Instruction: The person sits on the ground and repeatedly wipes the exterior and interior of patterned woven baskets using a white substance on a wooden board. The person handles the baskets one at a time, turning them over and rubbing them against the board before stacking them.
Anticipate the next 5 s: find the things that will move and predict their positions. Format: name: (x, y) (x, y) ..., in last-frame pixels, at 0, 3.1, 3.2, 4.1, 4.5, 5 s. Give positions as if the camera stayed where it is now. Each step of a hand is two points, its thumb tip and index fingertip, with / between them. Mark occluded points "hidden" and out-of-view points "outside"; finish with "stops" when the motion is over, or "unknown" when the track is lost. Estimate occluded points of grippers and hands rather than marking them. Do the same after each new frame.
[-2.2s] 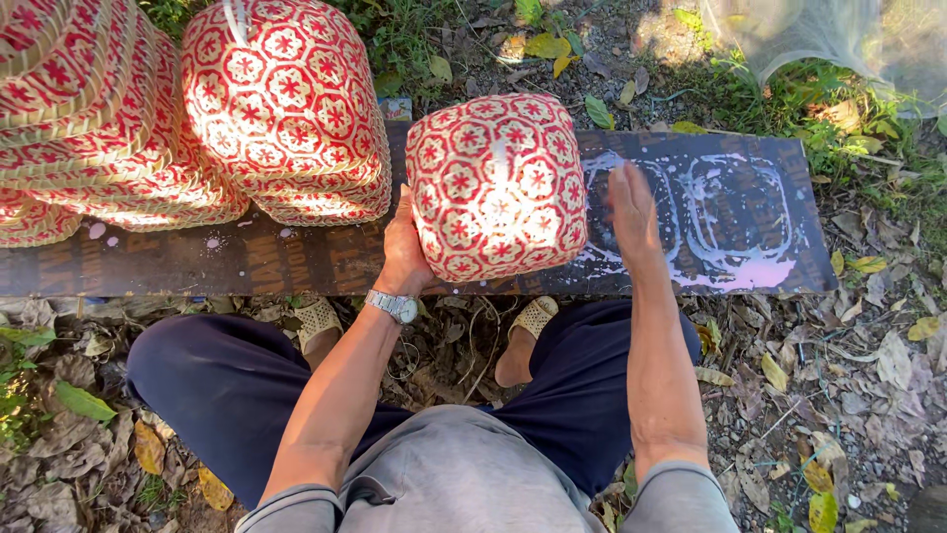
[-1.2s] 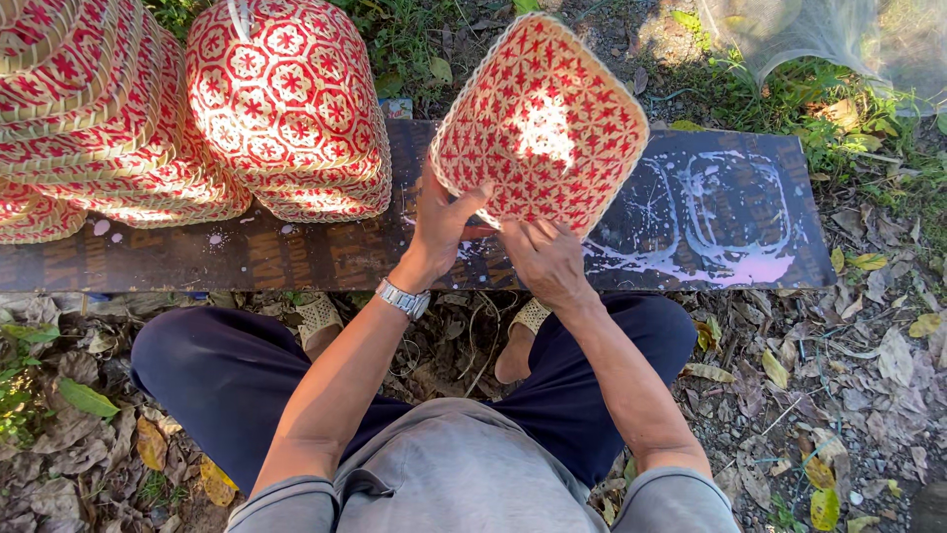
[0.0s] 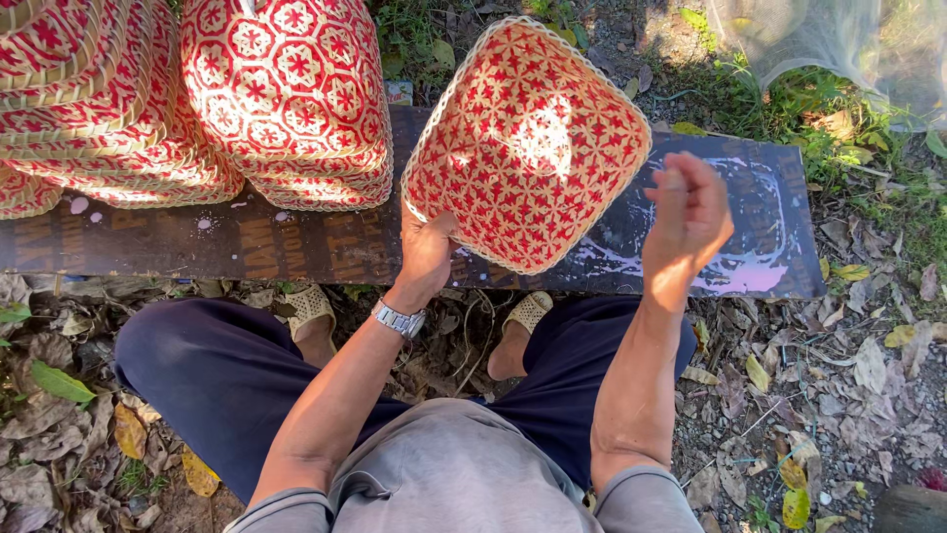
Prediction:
red patterned woven basket: (525, 145) (222, 48) (212, 44) (234, 44) (228, 44) (254, 82)
left hand: (456, 221)/(436, 173) (177, 93)/(142, 63) (193, 98)/(139, 61) (210, 107)/(161, 65) (210, 122)/(146, 94) (236, 187)/(184, 162)

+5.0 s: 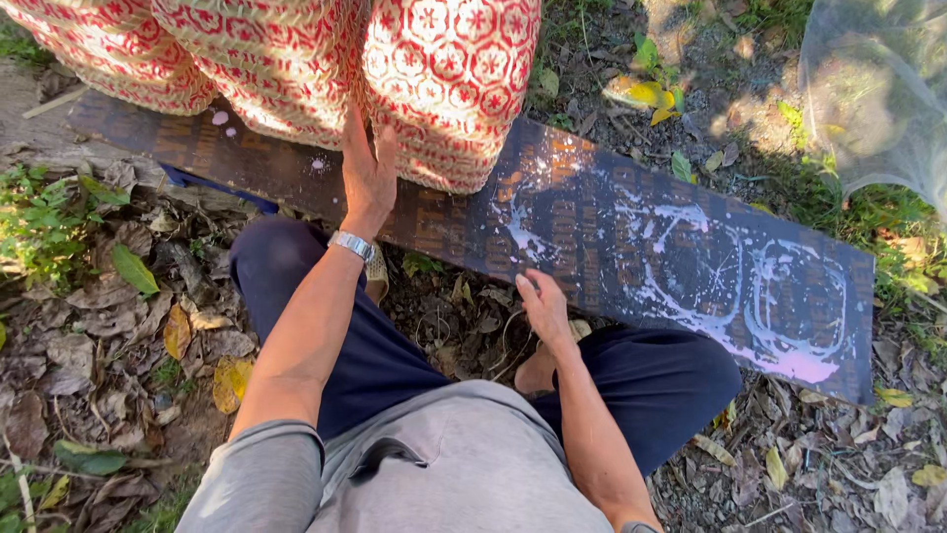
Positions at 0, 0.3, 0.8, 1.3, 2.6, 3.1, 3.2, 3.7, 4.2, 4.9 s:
left hand: (390, 131)/(350, 99) (383, 83)/(353, 43) (389, 83)/(349, 41) (493, 237)/(506, 214) (412, 135)/(394, 116) outside outside outside unknown
right hand: (522, 275)/(528, 265) (540, 187)/(555, 159) (499, 109)/(526, 65) (543, 235)/(545, 222) (620, 172)/(622, 177) (721, 83)/(710, 92) (721, 98)/(708, 102) (732, 139)/(711, 136) (306, 58)/(304, 39) outside

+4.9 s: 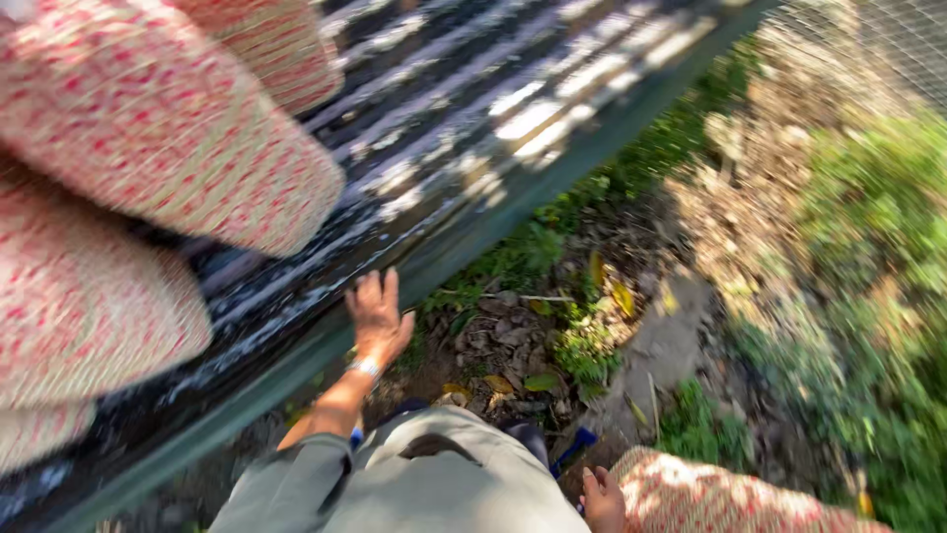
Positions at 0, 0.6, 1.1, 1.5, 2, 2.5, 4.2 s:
tall stack of red patterned woven baskets: (163, 126) (163, 126) (163, 126) (163, 126) (163, 126) (168, 109) outside
left hand: (411, 317)/(389, 273) (416, 308)/(384, 266) (385, 295)/(351, 272) (224, 291)/(227, 280) (155, 247)/(182, 246) (169, 226)/(197, 210) outside
right hand: (583, 451)/(598, 456) (587, 374)/(599, 362) (538, 300)/(544, 281) (452, 203)/(444, 194) (308, 102)/(316, 120) (289, 110)/(278, 135) outside

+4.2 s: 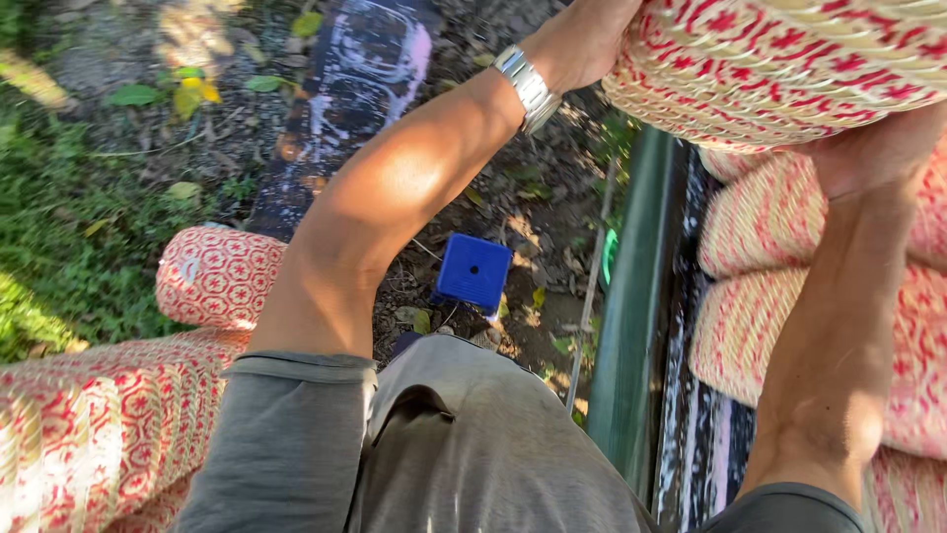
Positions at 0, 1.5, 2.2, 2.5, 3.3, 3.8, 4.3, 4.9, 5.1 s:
tall stack of red patterned woven baskets: (784, 67) outside outside outside outside stops
left hand: outside (305, 50)/(295, 29) outside outside (251, 132)/(270, 146) (217, 172)/(244, 184) (245, 163)/(270, 172) (411, 111)/(424, 122) (450, 116)/(462, 125)
right hand: outside/(859, 10) outside/(383, 15) outside outside (395, 25)/(407, 38) (397, 119)/(411, 115) (588, 183)/(614, 189) (660, 282)/(680, 284) (658, 281)/(677, 277)

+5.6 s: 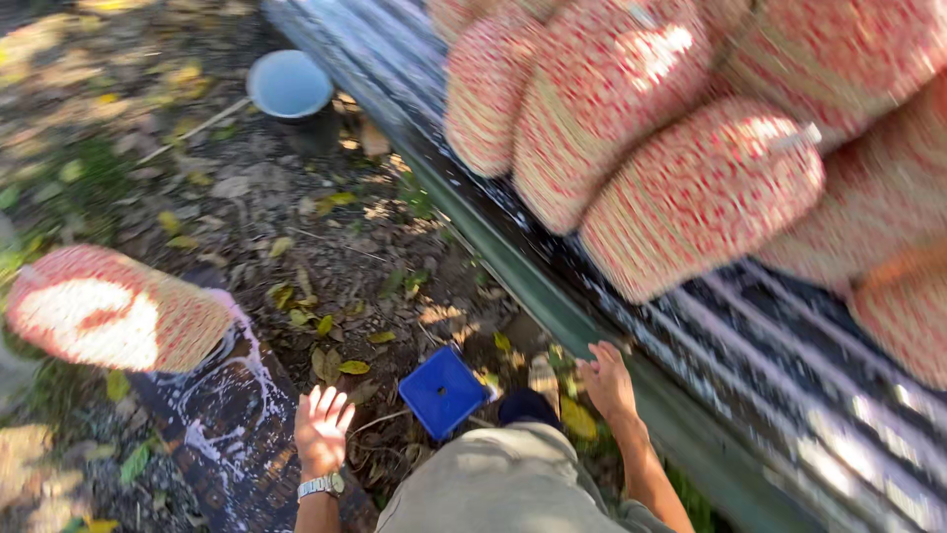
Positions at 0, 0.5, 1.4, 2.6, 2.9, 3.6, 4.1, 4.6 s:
short stack of red patterned woven baskets: (906, 314) (906, 314) outside outside outside (881, 143) (240, 197) (23, 379)
red patterned woven basket: hidden outside outside outside outside (886, 148) (219, 206) (26, 431)
left hand: (300, 396)/(320, 385) (359, 382)/(378, 375) (743, 333)/(729, 320) (866, 328)/(862, 339) (880, 317)/(867, 313) (817, 29)/(855, 34) (40, 298)/(92, 243) outside
right hand: (582, 364)/(593, 345) (681, 413)/(699, 407) outside outside outside (833, 173)/(777, 133) (317, 102)/(260, 74) (103, 224)/(62, 240)

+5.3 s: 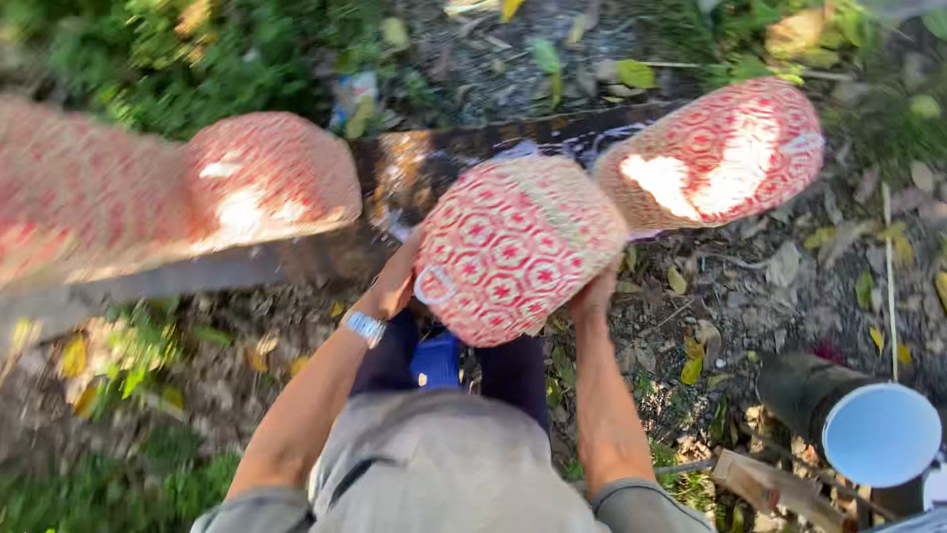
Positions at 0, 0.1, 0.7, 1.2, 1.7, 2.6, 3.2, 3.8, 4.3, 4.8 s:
short stack of red patterned woven baskets: (518, 249) (517, 228) (558, 154) (572, 159) (539, 197) (541, 215) stops
red patterned woven basket: (500, 264) (501, 236) (560, 151) (577, 155) (545, 195) (562, 200) (562, 200) (561, 197) (522, 227) (477, 261)
left hand: (424, 224)/(453, 220) (430, 212)/(458, 207) (517, 178)/(515, 154) (517, 213)/(505, 170) (519, 220)/(508, 184) (465, 278)/(465, 252) (445, 292)/(446, 271) (436, 302)/(437, 283) (450, 271)/(451, 251) (381, 277)/(417, 259)
right hand: (622, 250)/(592, 226) (607, 243)/(578, 222) (613, 168)/(600, 153) (603, 219)/(600, 204) (601, 229)/(596, 215) (602, 242)/(602, 234) (565, 247)/(587, 240) (584, 183)/(590, 180) unknown

